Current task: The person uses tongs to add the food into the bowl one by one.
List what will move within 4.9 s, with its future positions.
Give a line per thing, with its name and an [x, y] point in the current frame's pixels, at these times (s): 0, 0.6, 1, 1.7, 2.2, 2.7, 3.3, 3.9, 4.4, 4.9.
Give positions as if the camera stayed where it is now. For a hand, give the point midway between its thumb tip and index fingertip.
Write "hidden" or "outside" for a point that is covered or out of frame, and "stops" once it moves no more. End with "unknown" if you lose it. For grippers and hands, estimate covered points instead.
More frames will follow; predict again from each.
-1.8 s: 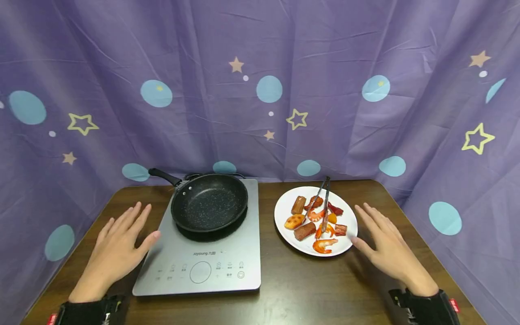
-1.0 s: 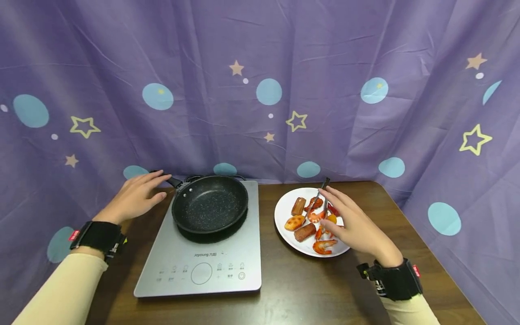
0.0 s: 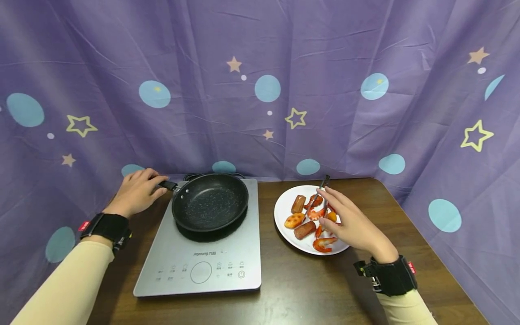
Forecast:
left hand: [161, 184] [155, 194] [151, 205] [151, 230] [151, 240] [153, 242] [160, 247] stops
right hand: [313, 205] [313, 205] [313, 204] [312, 205] [313, 205] [313, 205] [314, 204] [320, 203] [325, 190] [318, 194]

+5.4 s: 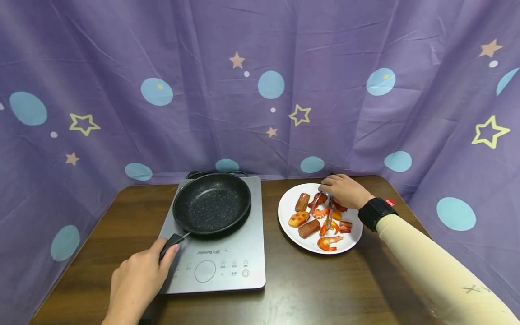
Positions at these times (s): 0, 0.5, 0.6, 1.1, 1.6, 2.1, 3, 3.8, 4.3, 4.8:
metal tongs: [325, 200] [327, 200] [328, 200] [330, 196] [325, 195] [326, 200] [339, 219] [335, 222] [332, 221] [330, 221]
right hand: [320, 192] [328, 196] [331, 196] [333, 194] [333, 199] [331, 206] [341, 223] [340, 223] [336, 222] [336, 221]

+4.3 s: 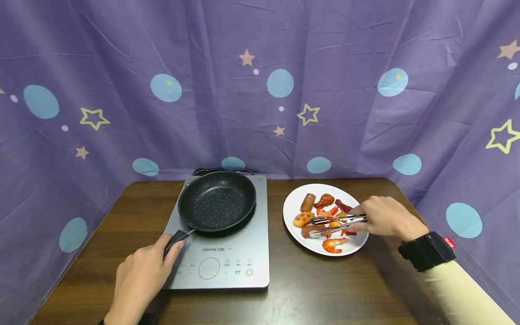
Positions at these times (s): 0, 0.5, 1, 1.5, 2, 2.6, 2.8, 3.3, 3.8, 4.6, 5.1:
metal tongs: [338, 223] [336, 222] [339, 222] [338, 216] [331, 204] [281, 186] [265, 186] [248, 187] [231, 187] stops
brown pork rib piece: [311, 229] [310, 229] [310, 227] [309, 217] [301, 201] [251, 183] [237, 183] [226, 187] [214, 190] stops
right hand: [342, 224] [342, 223] [343, 224] [344, 219] [337, 207] [287, 191] [272, 191] [254, 191] [240, 189] [236, 184] [237, 183]

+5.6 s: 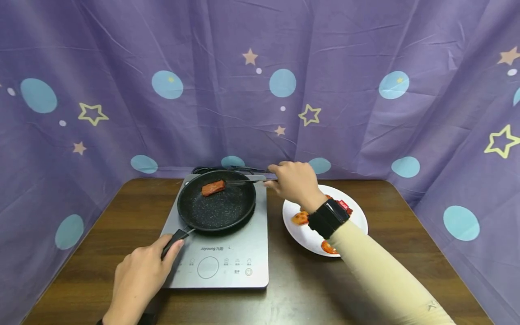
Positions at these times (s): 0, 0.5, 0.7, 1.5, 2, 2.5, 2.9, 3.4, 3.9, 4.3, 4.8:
metal tongs: [252, 176] [293, 177] [305, 185] [328, 212] [328, 215] [328, 218] [327, 218] [327, 218] [327, 216] [313, 203] [276, 186]
orange grilled chicken wing: [300, 218] [300, 218] [300, 218] [300, 218] [300, 218] [300, 218] [300, 218] [301, 217] [302, 215] [287, 200] [248, 184]
right hand: [261, 177] [300, 182] [313, 189] [335, 214] [334, 216] [334, 221] [333, 220] [334, 221] [336, 219] [324, 208] [287, 190]

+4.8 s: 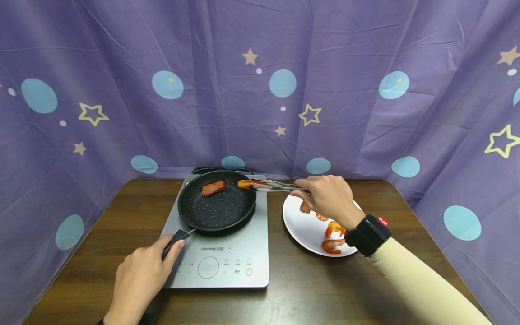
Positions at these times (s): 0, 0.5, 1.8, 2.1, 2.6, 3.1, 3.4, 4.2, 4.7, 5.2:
metal tongs: [276, 186] [244, 192] [221, 197] [221, 197] [222, 198] [222, 196] [223, 196] [259, 182] [297, 185] [320, 186]
orange grilled chicken wing: [248, 184] [221, 193] [205, 199] stops
right hand: [287, 190] [259, 196] [231, 197] [231, 197] [232, 198] [232, 198] [233, 198] [273, 187] [305, 188] [327, 187]

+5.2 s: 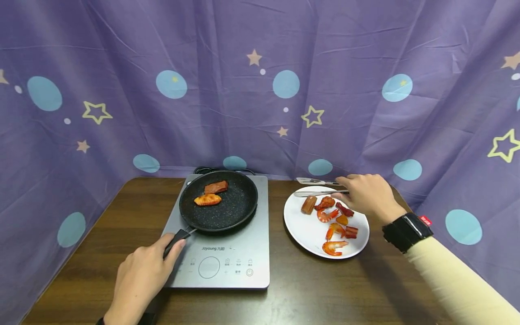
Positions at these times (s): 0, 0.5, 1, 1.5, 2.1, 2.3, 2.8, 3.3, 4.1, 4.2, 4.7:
metal tongs: [322, 188] [333, 193] [333, 195] [330, 195] [324, 197] [324, 197] [322, 199] [322, 198] [305, 187] [298, 185] [264, 180]
brown pork rib piece: [309, 205] [309, 205] [309, 205] [308, 202] [307, 201] [307, 201] [307, 200] [307, 200] [284, 185] [277, 184] [244, 183]
right hand: [329, 189] [340, 193] [339, 196] [334, 197] [332, 201] [332, 201] [331, 203] [333, 205] [312, 190] [307, 188] [277, 183]

